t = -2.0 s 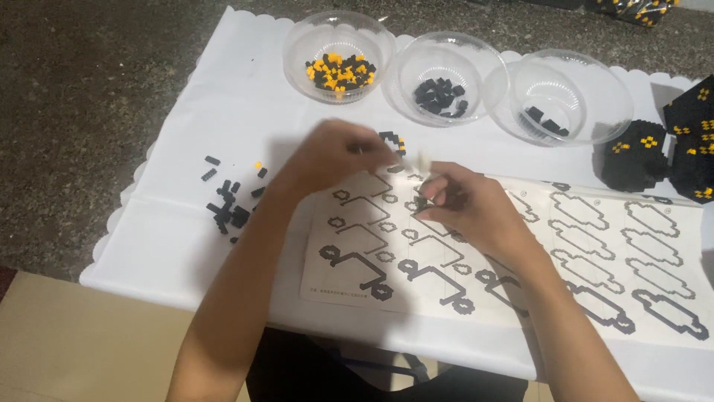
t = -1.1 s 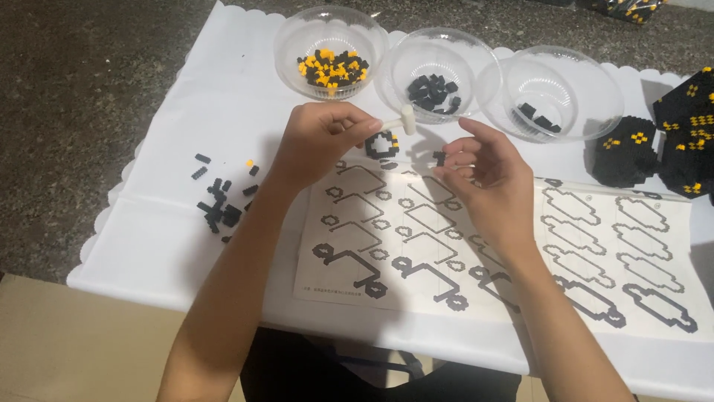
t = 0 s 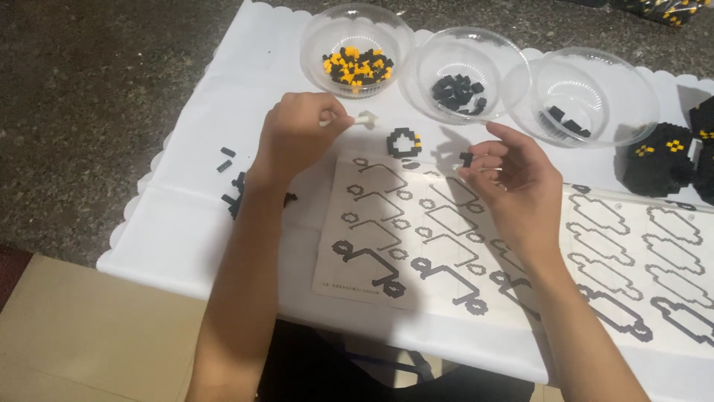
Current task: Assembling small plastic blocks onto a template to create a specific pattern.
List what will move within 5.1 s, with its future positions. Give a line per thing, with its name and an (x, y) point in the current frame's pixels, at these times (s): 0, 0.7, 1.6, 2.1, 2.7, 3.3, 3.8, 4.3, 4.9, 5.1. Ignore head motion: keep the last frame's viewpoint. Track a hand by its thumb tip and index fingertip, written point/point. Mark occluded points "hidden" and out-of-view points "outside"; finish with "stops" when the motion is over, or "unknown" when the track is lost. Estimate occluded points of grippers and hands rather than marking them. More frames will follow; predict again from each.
small white plastic mallet: (359, 119) (353, 119) (424, 192) (421, 192) (423, 189) (385, 129) (349, 128) stops
small black block assembly: (465, 160) (462, 161) (424, 208) (424, 210) (423, 207) (421, 207) (424, 200) (434, 185) (439, 180) (440, 180)
left hand: (344, 114)/(346, 118) (334, 115)/(337, 123) (404, 183)/(408, 180) (401, 186)/(405, 184) (400, 179)/(405, 173) (369, 122)/(376, 124) (332, 125)/(342, 120) stops
right hand: (463, 178)/(486, 128) (461, 177)/(480, 133) (427, 224)/(432, 166) (421, 223)/(431, 164) (424, 222)/(433, 163) (421, 223)/(428, 165) (427, 216)/(425, 168) (439, 202)/(443, 152) (442, 195)/(450, 149) (441, 195)/(450, 149)

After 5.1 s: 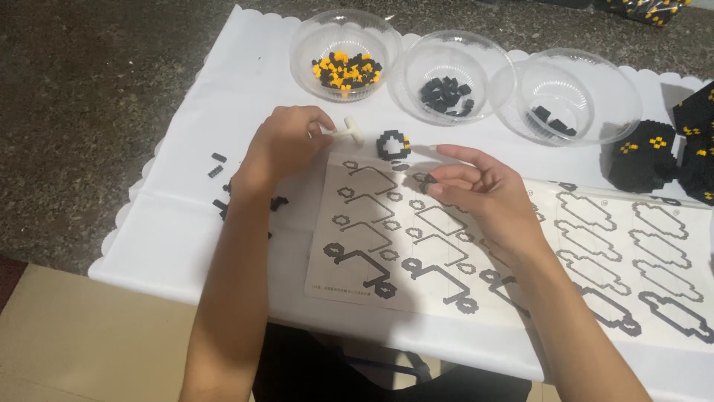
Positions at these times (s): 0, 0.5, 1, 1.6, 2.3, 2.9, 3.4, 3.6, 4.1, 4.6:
small white plastic mallet: (344, 133) (344, 132) (397, 166) (405, 175) (419, 192) (418, 174) (338, 130) (337, 129) (333, 133) (333, 133)
small black block assembly: (430, 180) (431, 179) (417, 204) (426, 200) (420, 204) (420, 204) (419, 204) (418, 203) (420, 199) (426, 182)
left hand: (323, 133)/(330, 128) (323, 135)/(331, 128) (368, 162)/(376, 159) (380, 170)/(389, 165) (400, 181)/(406, 178) (394, 170)/(401, 165) (320, 124)/(333, 124) (312, 127)/(326, 122) (298, 118)/(309, 107) (256, 160)/(266, 144)
right hand: (430, 195)/(439, 149) (435, 195)/(440, 151) (424, 212)/(421, 173) (438, 206)/(427, 173) (434, 212)/(425, 170) (430, 215)/(424, 178) (428, 212)/(422, 176) (427, 211)/(421, 176) (428, 212)/(420, 176) (431, 198)/(428, 156)

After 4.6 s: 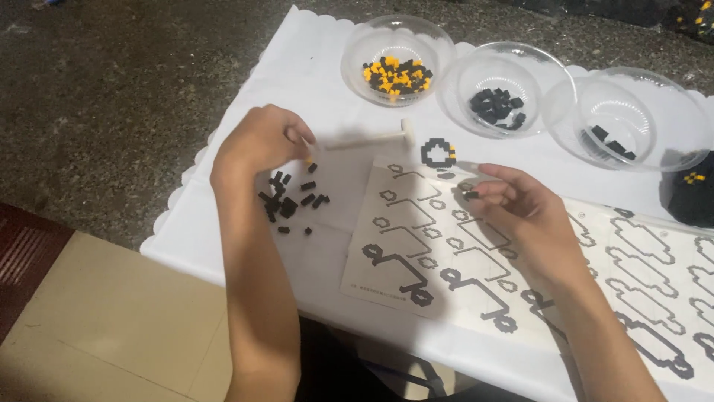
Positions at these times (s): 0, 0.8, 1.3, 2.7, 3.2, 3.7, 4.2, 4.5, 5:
small black block assembly: (470, 195) (481, 183) (470, 187) (472, 190) stops
left hand: (302, 158)/(312, 143) (414, 129)/(423, 114) (469, 170)/(483, 148) (473, 180)/(487, 163) (473, 178)/(486, 163) (471, 181)/(487, 166) stops
right hand: (475, 212)/(475, 169) (490, 193)/(494, 164) (480, 201)/(486, 164) (478, 202)/(481, 164) stops

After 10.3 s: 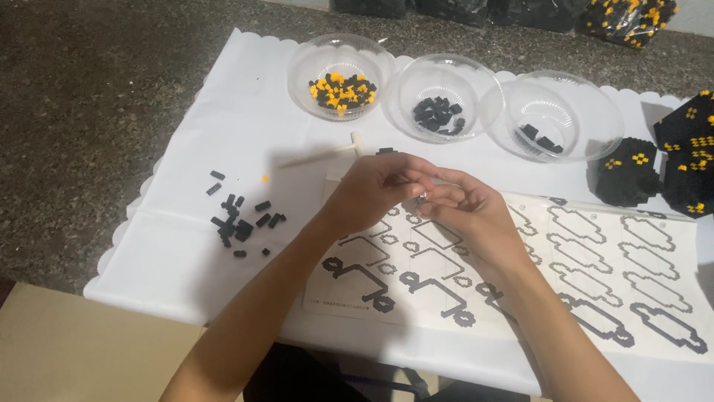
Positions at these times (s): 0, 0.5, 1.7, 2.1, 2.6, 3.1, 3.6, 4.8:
small white plastic mallet: (329, 154) (329, 154) (329, 154) (346, 148) (345, 139) (409, 203) (406, 208) (405, 208)
small black block assembly: (421, 198) (420, 199) (430, 186) (427, 190) (401, 221) stops
left hand: (420, 188)/(435, 175) (419, 190)/(436, 175) (408, 174)/(418, 153) (338, 154)/(337, 146) (337, 133)/(336, 130) (397, 200)/(401, 197) (394, 206)/(396, 202) (396, 215)/(397, 207)
right hand: (420, 213)/(421, 170) (419, 212)/(423, 172) (432, 204)/(431, 170) (434, 202)/(425, 183) (416, 229)/(410, 202) (425, 229)/(416, 201) stops

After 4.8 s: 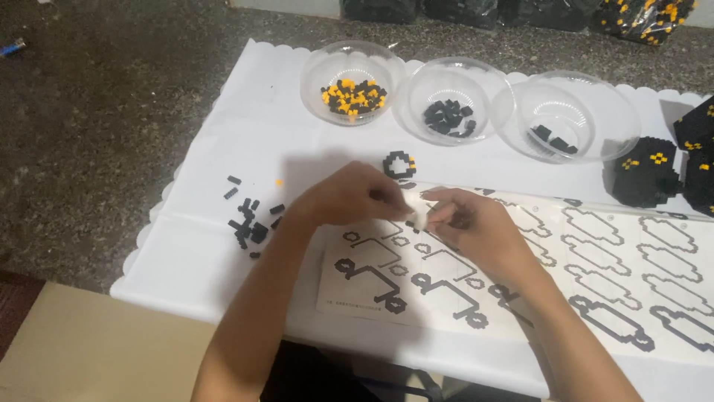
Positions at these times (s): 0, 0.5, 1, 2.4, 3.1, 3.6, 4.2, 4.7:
small white plastic mallet: (415, 210) (420, 210) (414, 209) (338, 161) stops
small black block assembly: (414, 226) (416, 226) (418, 226) (451, 175) (444, 182) (451, 180) (461, 176) (454, 179)
left hand: (407, 217)/(408, 210) (411, 213)/(411, 205) (404, 213)/(405, 208) (431, 177)/(437, 159) (433, 186)/(437, 166) (275, 157)/(279, 144) (276, 189)/(277, 167) (223, 160)/(237, 145)
right hand: (434, 232)/(424, 201) (435, 233)/(425, 202) (435, 232)/(424, 201) (458, 193)/(467, 162) (446, 204)/(454, 166) (453, 199)/(453, 171) (462, 193)/(455, 169) (456, 194)/(448, 172)

